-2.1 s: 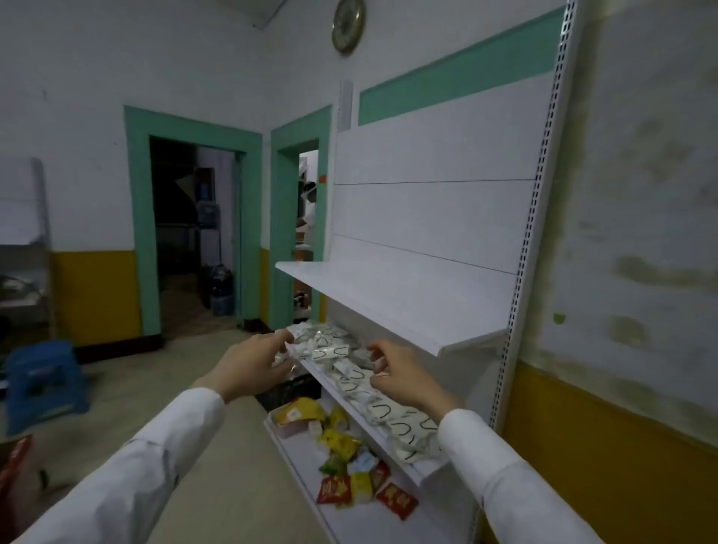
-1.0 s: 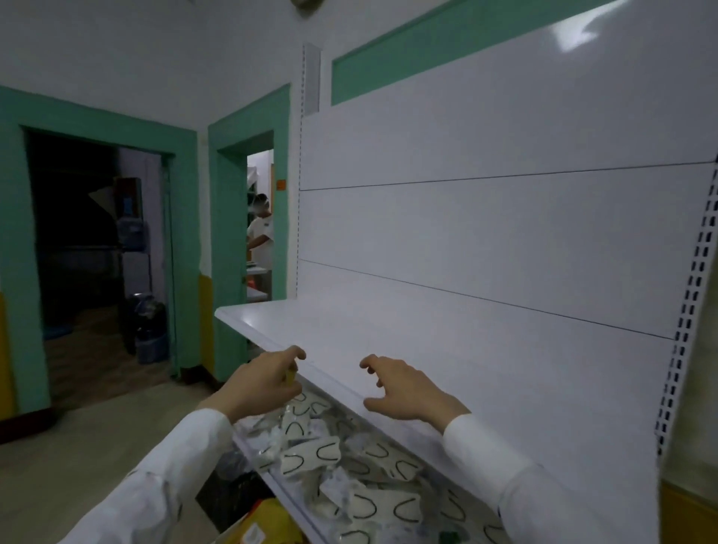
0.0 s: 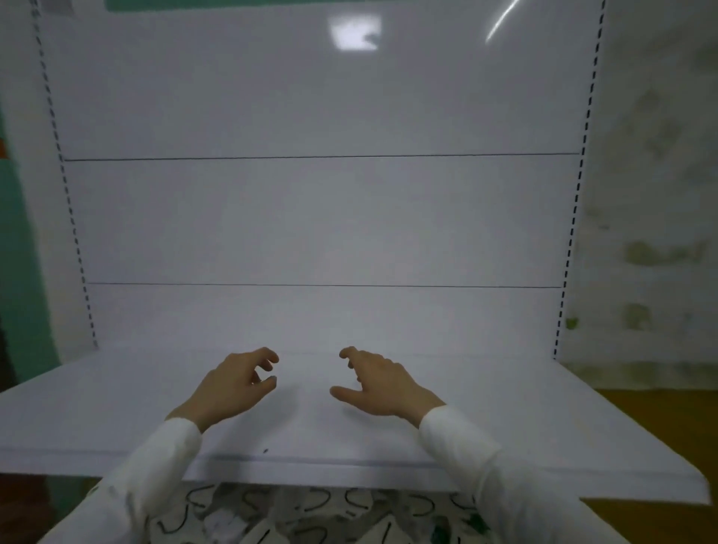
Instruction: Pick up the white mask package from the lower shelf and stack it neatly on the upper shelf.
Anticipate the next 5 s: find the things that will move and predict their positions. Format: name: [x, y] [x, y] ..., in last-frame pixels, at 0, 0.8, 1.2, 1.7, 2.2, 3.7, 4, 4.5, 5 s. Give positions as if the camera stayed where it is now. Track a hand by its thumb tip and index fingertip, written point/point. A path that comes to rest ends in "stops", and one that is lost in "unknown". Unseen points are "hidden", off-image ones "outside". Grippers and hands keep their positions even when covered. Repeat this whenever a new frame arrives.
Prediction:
left hand: [278, 375]/[280, 359] outside outside outside outside outside outside/[246, 532] [273, 533]/[269, 523] [175, 525]/[185, 512]
right hand: [330, 387]/[341, 352] outside/[355, 530] outside outside outside outside [341, 528]/[338, 527] [269, 529]/[295, 510] outside/[244, 531]

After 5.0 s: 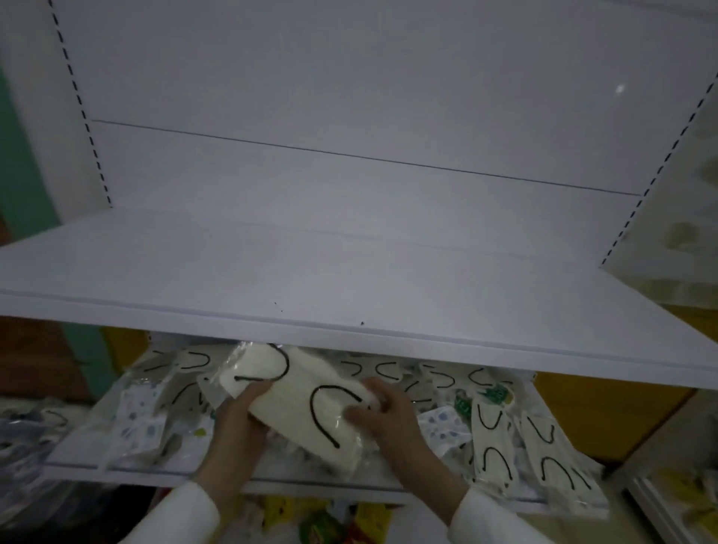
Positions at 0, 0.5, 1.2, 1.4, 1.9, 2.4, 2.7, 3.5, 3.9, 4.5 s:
white mask package with black loops: [301, 402] [368, 260] [344, 262] [301, 253] [157, 226] [143, 217] [145, 218] stops
left hand: [274, 383]/[278, 372] [312, 261]/[313, 239] [279, 257]/[285, 253] [238, 255]/[233, 244] [90, 223]/[85, 215] [82, 211]/[96, 209] [89, 210]/[100, 210] [176, 222]/[183, 220] [289, 308]/[297, 306] [180, 437]/[185, 435]
right hand: [342, 415]/[347, 392] [414, 266]/[435, 225] [403, 265]/[400, 270] [365, 257]/[361, 259] [230, 234]/[229, 226] [185, 225]/[194, 230] [188, 225]/[198, 228] [245, 232]/[249, 209] [336, 310]/[332, 281] [317, 422]/[311, 423]

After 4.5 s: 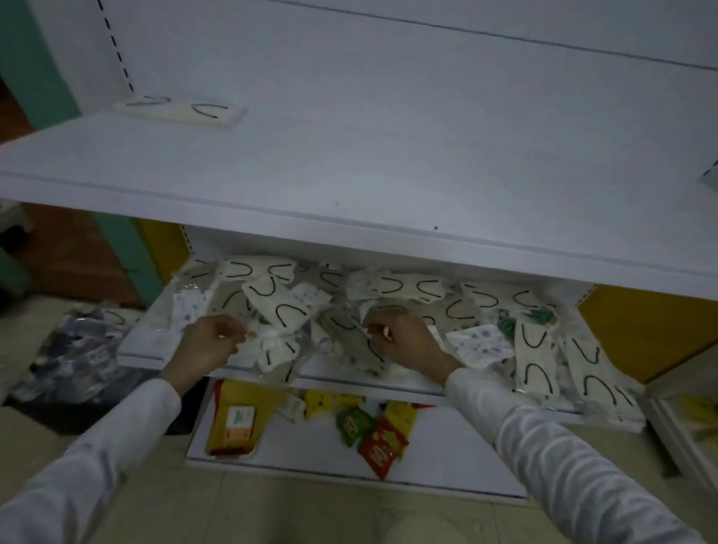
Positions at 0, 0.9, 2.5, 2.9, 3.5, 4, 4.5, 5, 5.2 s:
white mask package with black loops: [276, 303] [274, 291] [195, 322] [264, 337] hidden hidden hidden hidden hidden
white mask package with black loops: [258, 270] [258, 270] hidden [296, 355] [287, 285] [378, 158] [361, 183] [353, 179] [316, 159]
left hand: [241, 337]/[246, 335] [236, 326]/[242, 325] [191, 315]/[193, 308] [262, 321]/[271, 325] [274, 283]/[273, 257] [299, 146]/[278, 100] [297, 171]/[294, 143] [273, 157]/[282, 163] [223, 139]/[223, 120]
right hand: [373, 331]/[367, 331] [288, 301]/[288, 303] unknown

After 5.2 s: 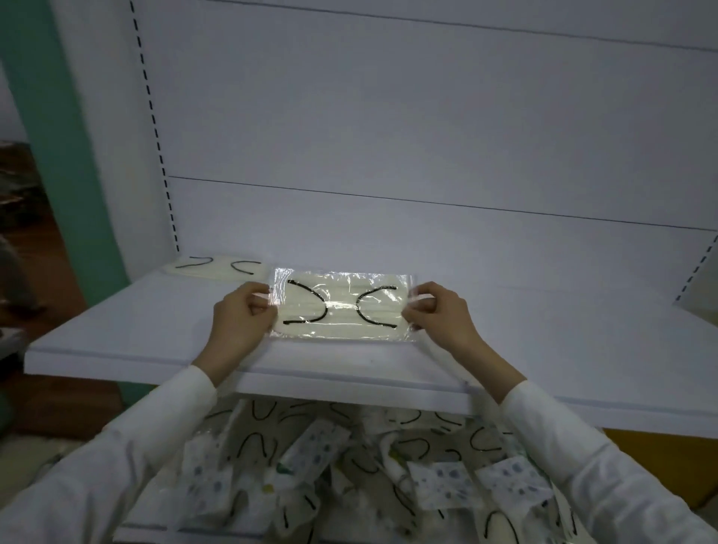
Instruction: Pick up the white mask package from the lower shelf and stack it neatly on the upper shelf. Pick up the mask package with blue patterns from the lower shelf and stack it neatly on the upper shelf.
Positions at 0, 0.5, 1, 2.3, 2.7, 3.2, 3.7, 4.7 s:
white mask package with black loops: [341, 305] [210, 251] [209, 259] [228, 266] stops
blue-patterned mask package: [444, 486] [444, 486] [444, 486] [444, 486] [444, 486] [444, 486] [441, 487] [445, 508]
left hand: [273, 309]/[274, 294] [155, 245]/[166, 247] [152, 250]/[167, 254] [395, 405]/[388, 387] [389, 489]/[387, 477] [341, 510]/[345, 509] [387, 486]/[388, 489] [438, 509]/[442, 496]
right hand: [407, 315]/[409, 301] [275, 254]/[267, 255] [267, 259]/[264, 264] [445, 412]/[436, 371] [495, 477]/[483, 465] [449, 507]/[448, 518] [455, 498]/[454, 501] [521, 487]/[519, 495]

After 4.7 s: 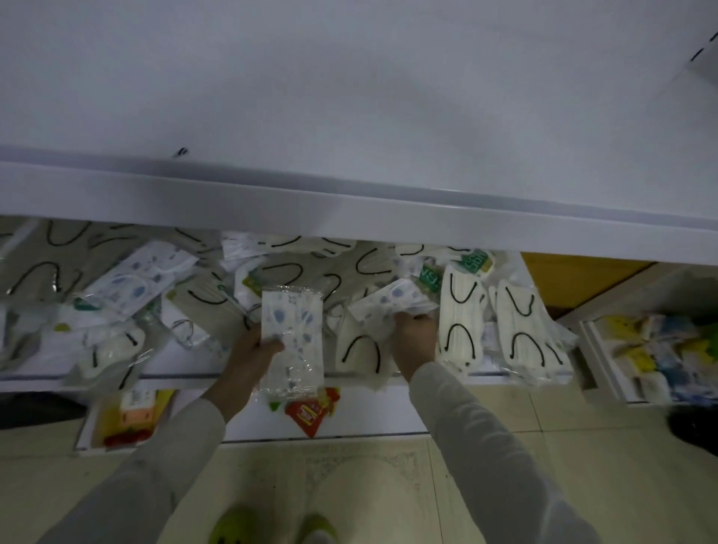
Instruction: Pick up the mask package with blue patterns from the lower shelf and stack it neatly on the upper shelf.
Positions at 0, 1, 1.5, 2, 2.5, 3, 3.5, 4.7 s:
blue-patterned mask package: [292, 342] [263, 307] hidden hidden hidden hidden hidden hidden
blue-patterned mask package: [390, 305] [300, 311] outside [247, 43] outside outside outside outside
left hand: [283, 344]/[290, 330] [289, 309]/[280, 284] unknown
right hand: [398, 314]/[395, 320] [352, 333]/[345, 302] outside [333, 63]/[344, 13] [296, 22]/outside outside outside [246, 381]/[236, 348]

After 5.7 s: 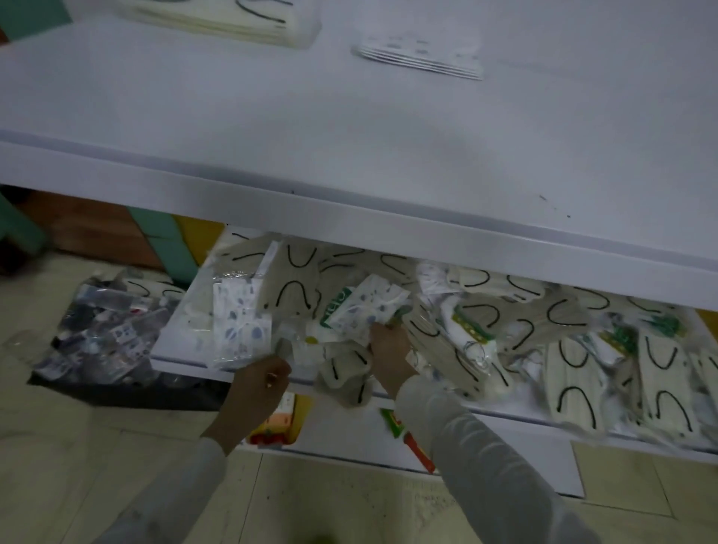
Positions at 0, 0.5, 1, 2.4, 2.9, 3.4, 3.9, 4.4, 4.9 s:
blue-patterned mask package: [367, 307] [372, 312] [356, 326] outside outside [694, 125] [475, 1] [420, 42] [457, 27]
left hand: [283, 375]/[290, 373] [237, 333]/[209, 343] [223, 340]/[216, 342] outside/[708, 379] [639, 156]/[645, 121] [578, 108]/[559, 127] outside [365, 20]/[364, 31] outside
right hand: [369, 317]/[372, 320] [385, 339]/[383, 324] [368, 349]/[364, 338] outside outside outside [542, 16]/outside [486, 47]/[480, 53] [528, 36]/[532, 22]

